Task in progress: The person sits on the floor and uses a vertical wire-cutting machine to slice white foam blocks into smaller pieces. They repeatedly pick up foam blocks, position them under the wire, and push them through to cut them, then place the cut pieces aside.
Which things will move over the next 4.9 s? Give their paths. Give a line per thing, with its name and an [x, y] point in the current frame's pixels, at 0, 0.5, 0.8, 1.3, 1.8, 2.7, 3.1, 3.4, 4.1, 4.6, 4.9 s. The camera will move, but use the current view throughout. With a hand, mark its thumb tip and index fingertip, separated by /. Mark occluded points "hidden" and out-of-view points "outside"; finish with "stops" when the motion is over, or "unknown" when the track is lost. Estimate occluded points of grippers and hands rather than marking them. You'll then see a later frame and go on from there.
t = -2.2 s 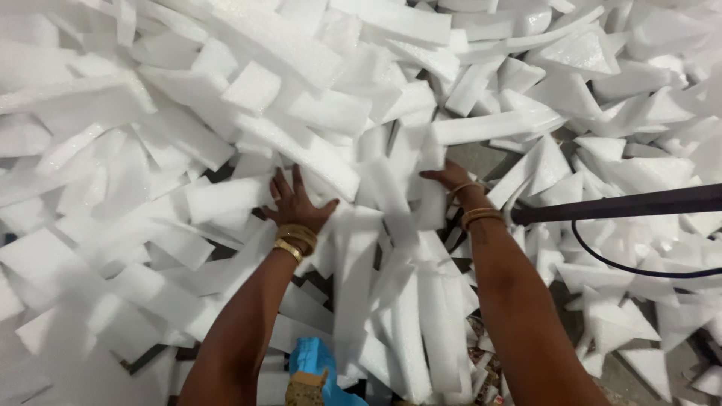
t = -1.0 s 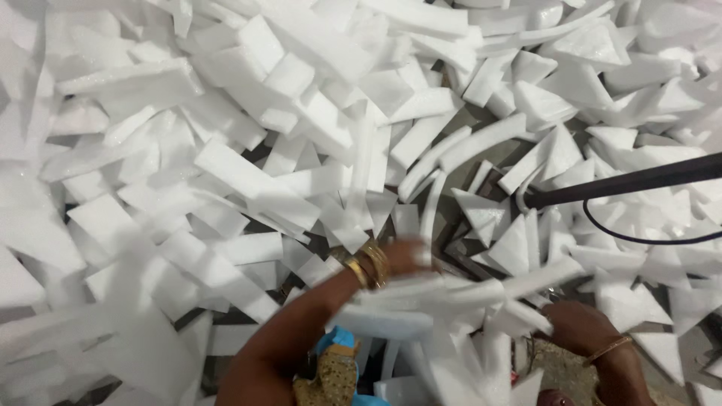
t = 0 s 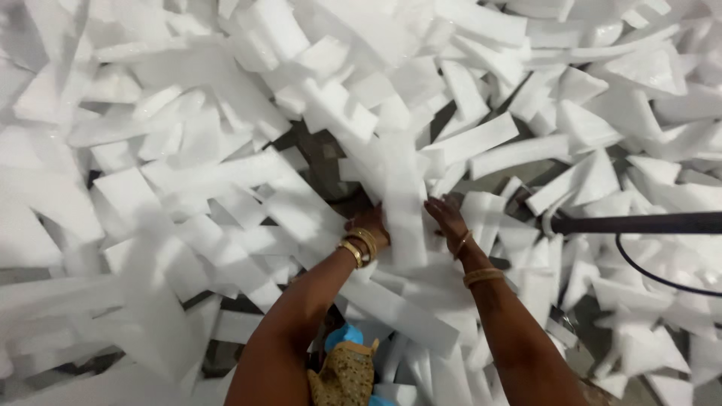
bunch of white foam strips: [400, 203] [482, 272] [484, 322] [429, 312] [429, 312] hidden hidden hidden hidden hidden hidden
bunch of white foam strips: hidden [369, 87] [369, 87] [377, 105] [404, 152] [486, 279] [488, 270] [488, 270] [488, 270] hidden hidden
bunch of white foam triangles: hidden hidden hidden hidden hidden hidden hidden hidden [628, 285] [628, 285] [632, 307]
left hand: [393, 234]/[383, 201] [476, 346]/[469, 303] [450, 360]/[427, 337] [382, 108]/[350, 52] [434, 216]/[420, 160] [448, 287]/[475, 247] [424, 295]/[443, 261] [427, 301]/[452, 271] [638, 311]/[655, 267] [657, 261]/[675, 217] [658, 274]/[672, 230]
right hand: [426, 204]/[433, 194] [505, 311]/[504, 284] [522, 343]/[516, 308] [424, 137]/[422, 145] [422, 189]/[403, 188] [551, 385]/[547, 363] outside outside [721, 397]/outside outside outside

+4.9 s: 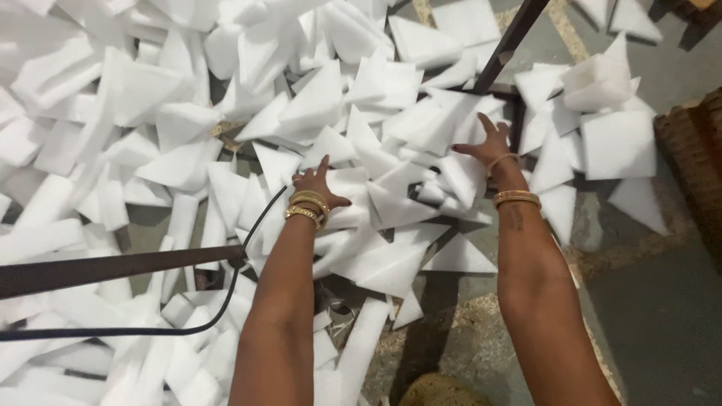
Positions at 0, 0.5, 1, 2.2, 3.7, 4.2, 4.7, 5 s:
bunch of white foam triangles: [400, 197] [395, 296] [383, 361] [383, 361] hidden hidden hidden hidden
bunch of white foam triangles: hidden [357, 171] [357, 171] [363, 280] outside outside hidden hidden
left hand: [349, 204]/[325, 156] [383, 293]/[360, 254] [336, 258]/[323, 238] [374, 316]/[362, 266] outside outside outside outside
right hand: [456, 147]/[484, 111] [399, 273]/[392, 237] [413, 214]/[413, 197] [389, 322]/[385, 278] outside outside outside outside

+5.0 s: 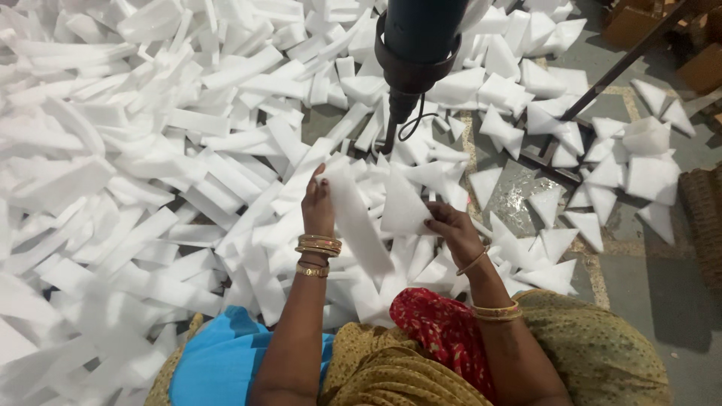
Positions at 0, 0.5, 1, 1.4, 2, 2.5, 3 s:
long white foam strip: [358, 220] [381, 266] [384, 261] [384, 262] [387, 238] [400, 185] [393, 247]
white foam triangle: [404, 206] [399, 232] [405, 228] [405, 229] [403, 202] [412, 142] [410, 202]
left hand: [327, 180]/[325, 163] [374, 190]/[378, 176] [373, 190]/[378, 175] [370, 189]/[377, 177] [363, 162]/[383, 157] [372, 93]/[399, 91] [369, 168]/[375, 154]
right hand: [427, 221]/[421, 205] [408, 232]/[402, 211] [412, 226]/[408, 199] [412, 226]/[406, 200] [405, 197]/[398, 175] [418, 135]/[410, 113] [415, 202]/[409, 171]

